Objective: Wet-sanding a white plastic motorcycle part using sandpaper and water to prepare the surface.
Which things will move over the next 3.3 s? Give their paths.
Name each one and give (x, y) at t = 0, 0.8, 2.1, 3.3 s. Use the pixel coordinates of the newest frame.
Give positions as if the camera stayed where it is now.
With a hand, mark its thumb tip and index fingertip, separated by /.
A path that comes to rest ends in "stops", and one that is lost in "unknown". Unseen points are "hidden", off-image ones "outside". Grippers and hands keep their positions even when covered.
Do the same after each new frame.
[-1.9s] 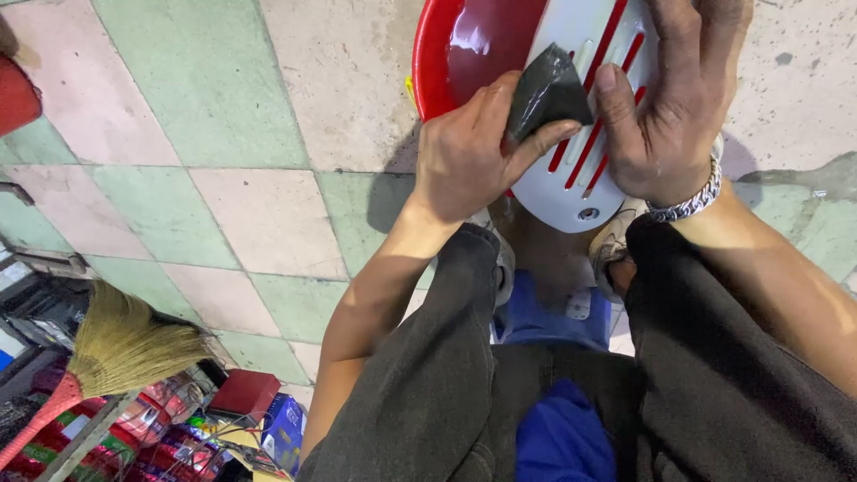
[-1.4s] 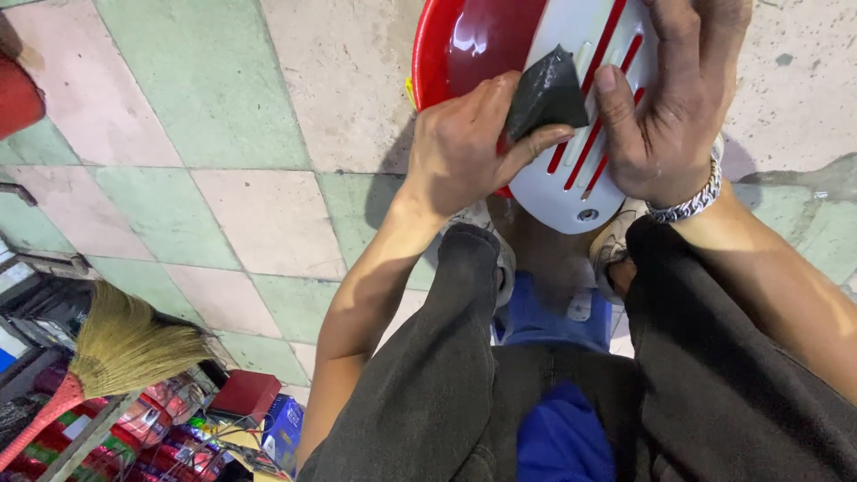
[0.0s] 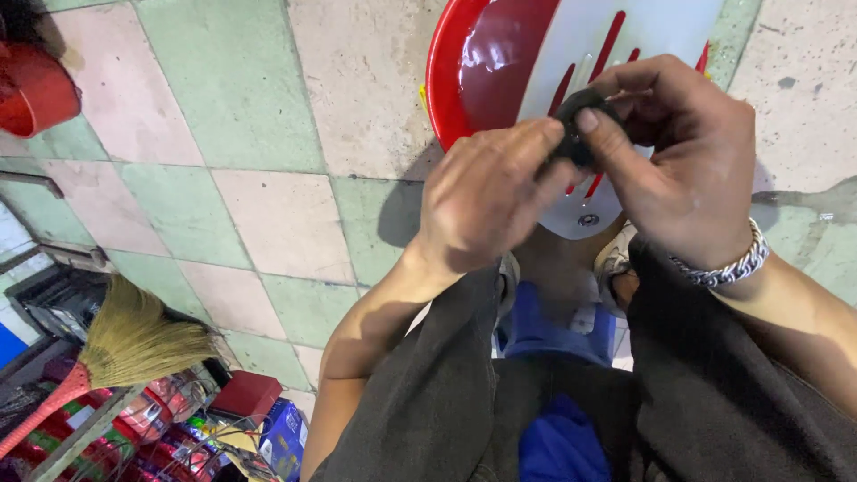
white slotted plastic motorcycle cover: (609, 60) (615, 88) (629, 78) (638, 72)
dark folded sandpaper: (578, 127) (559, 150) (555, 167) (578, 171)
left hand: (574, 156)/(572, 128) (571, 164)/(549, 115) (576, 169)/(562, 139) (590, 162)/(596, 137)
right hand: (580, 114)/(596, 93) (614, 105)/(634, 39) (579, 128)/(579, 128) (616, 108)/(600, 44)

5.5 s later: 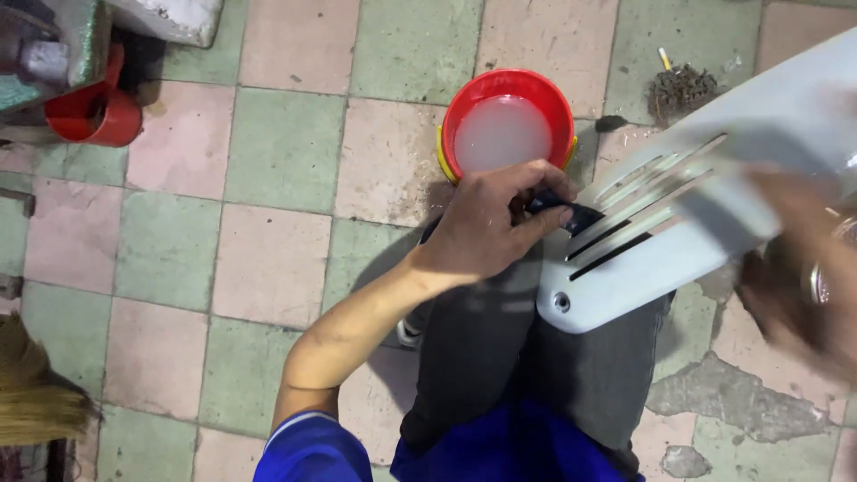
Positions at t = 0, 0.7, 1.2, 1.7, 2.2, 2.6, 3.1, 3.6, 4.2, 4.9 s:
white slotted plastic motorcycle cover: (696, 187) (660, 94) (521, 142) (511, 130) (489, 142) (491, 142) (507, 145) (511, 148) (521, 147) (522, 164)
dark folded sandpaper: (565, 213) (527, 119) (463, 147) (445, 127) (508, 152) (558, 171) (562, 175) (556, 150) (570, 130) (568, 88)
left hand: (571, 210)/(570, 195) (515, 130)/(505, 113) (467, 149)/(460, 137) (455, 129)/(440, 111) (486, 172)/(480, 139) (500, 192)/(498, 171) (509, 182)/(512, 159) (518, 157)/(524, 135) (526, 131)/(531, 124) (514, 83)/(533, 91)
right hand: (708, 252)/(674, 159) (664, 159)/(699, 91) (586, 197)/(639, 104) (608, 141)/(609, 97) (580, 167)/(570, 117) (569, 182)/(561, 180) (579, 171)/(570, 180) (579, 148)/(563, 144) (584, 124)/(581, 145) (579, 82)/(586, 105)

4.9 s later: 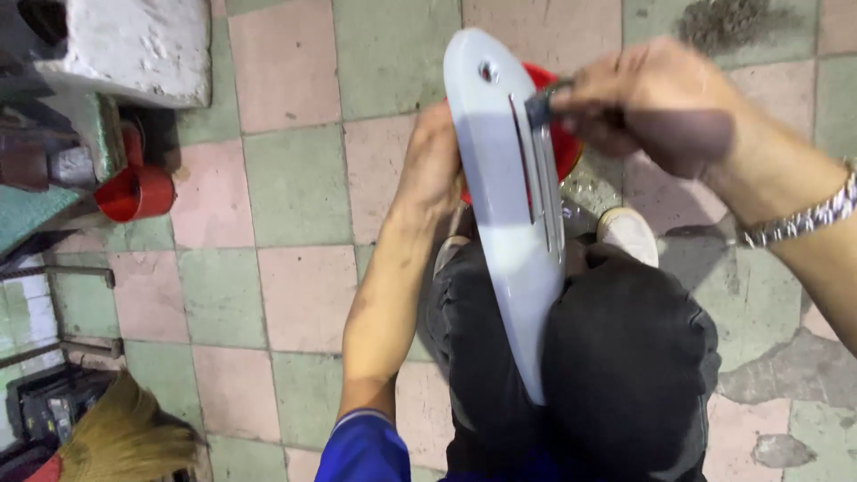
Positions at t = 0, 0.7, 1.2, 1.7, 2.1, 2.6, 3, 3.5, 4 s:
dark folded sandpaper: (545, 104) (542, 120) (547, 132) (554, 131) (551, 110) (562, 209) (559, 214) (560, 217) (571, 113)
left hand: (481, 112)/(505, 117) (502, 135)/(512, 127) (499, 126)/(515, 120) (506, 123)/(525, 117) (504, 112)/(522, 105) (524, 211)/(536, 195) (526, 221)/(543, 193) (523, 219)/(531, 212) (482, 110)/(489, 90)
right hand: (559, 94)/(570, 122) (535, 107)/(550, 142) (542, 109)/(542, 143) (545, 107)/(542, 139) (540, 94)/(574, 133) (572, 209)/(565, 220) (575, 236)/(564, 240) (575, 236)/(580, 233) (590, 116)/(660, 135)

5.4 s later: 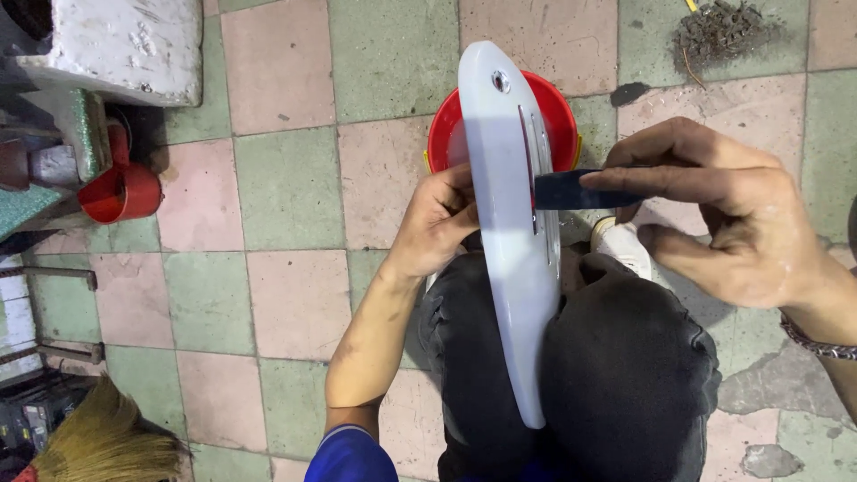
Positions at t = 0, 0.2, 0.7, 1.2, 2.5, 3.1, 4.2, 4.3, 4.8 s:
white slotted plastic motorcycle cover: (512, 221) (512, 222) (516, 224) (515, 223) (519, 222) (523, 230) (525, 231) (533, 226) (529, 219)
dark folded sandpaper: (578, 190) (574, 195) (566, 204) (576, 198) (558, 219) (558, 192) (559, 239) (565, 237) (567, 234)
left hand: (501, 208)/(513, 183) (505, 210)/(515, 185) (500, 217)/(510, 168) (502, 215)/(509, 170) (513, 221)/(527, 204) (507, 207)/(532, 189) (504, 230)/(532, 221) (513, 224)/(534, 220) (507, 227)/(520, 218)
right hand: (620, 214)/(597, 177) (592, 225)/(583, 187) (593, 219)/(586, 187) (561, 204)/(583, 177) (569, 212)/(575, 234) (567, 196)/(575, 218) (582, 251)/(585, 248) (588, 261)/(585, 248) (580, 251)/(589, 250)

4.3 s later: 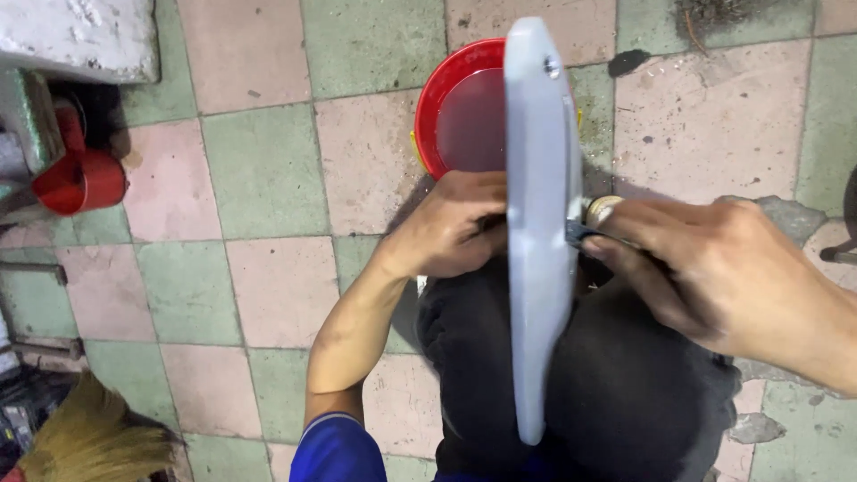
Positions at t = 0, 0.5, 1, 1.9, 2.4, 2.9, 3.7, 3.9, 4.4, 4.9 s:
white slotted plastic motorcycle cover: (542, 221) (538, 213) (525, 212) (529, 221) (525, 225) (526, 220) (544, 208) (535, 220) (533, 230) (528, 232)
dark folded sandpaper: (578, 233) (582, 231) (570, 142) (587, 103) (575, 94) (577, 86) (608, 75) (591, 128) (585, 192) (582, 134)
left hand: (520, 218)/(543, 214) (513, 222)/(527, 212) (495, 145)/(515, 127) (510, 111)/(535, 110) (492, 129)/(509, 127) (507, 120)/(527, 117) (520, 101)/(544, 97) (514, 135)/(536, 139) (518, 185)/(540, 167) (514, 153)/(529, 123)
right hand: (604, 260)/(599, 245) (596, 249)/(604, 247) (576, 133)/(583, 140) (586, 72)/(632, 118) (564, 56)/(590, 104) (566, 50)/(657, 87) (600, 33)/(693, 73) (592, 103)/(617, 140) (593, 152)/(599, 194) (586, 121)/(624, 169)

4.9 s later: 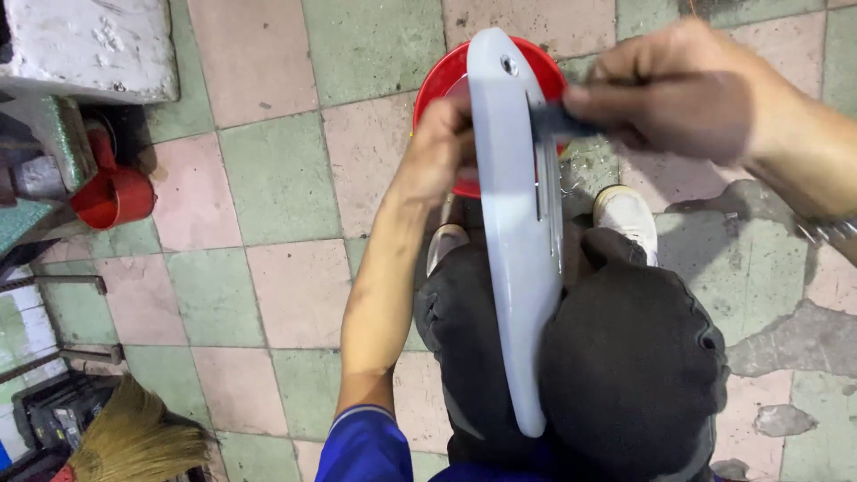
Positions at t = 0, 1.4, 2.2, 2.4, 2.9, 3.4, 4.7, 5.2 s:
white slotted plastic motorcycle cover: (517, 221) (500, 224) (483, 226) (473, 231) (477, 215) (513, 302) (501, 236) (487, 208)
dark folded sandpaper: (561, 120) (562, 107) (694, 80) (692, 87) (672, 71) (689, 174) (618, 130) (558, 156)
left hand: (498, 144)/(512, 113) (480, 121)/(486, 89) (474, 152)/(474, 138) (468, 164)/(468, 151) (433, 145)/(435, 134) (519, 285)/(478, 225) (412, 148)/(411, 124) (459, 169)/(456, 145)
right hand: (560, 108)/(601, 154) (597, 96)/(607, 113) (699, 88)/(711, 63) (683, 90)/(722, 83) (653, 100)/(664, 104) (655, 225)/(650, 217) (608, 166)/(613, 169) (568, 182)/(563, 173)

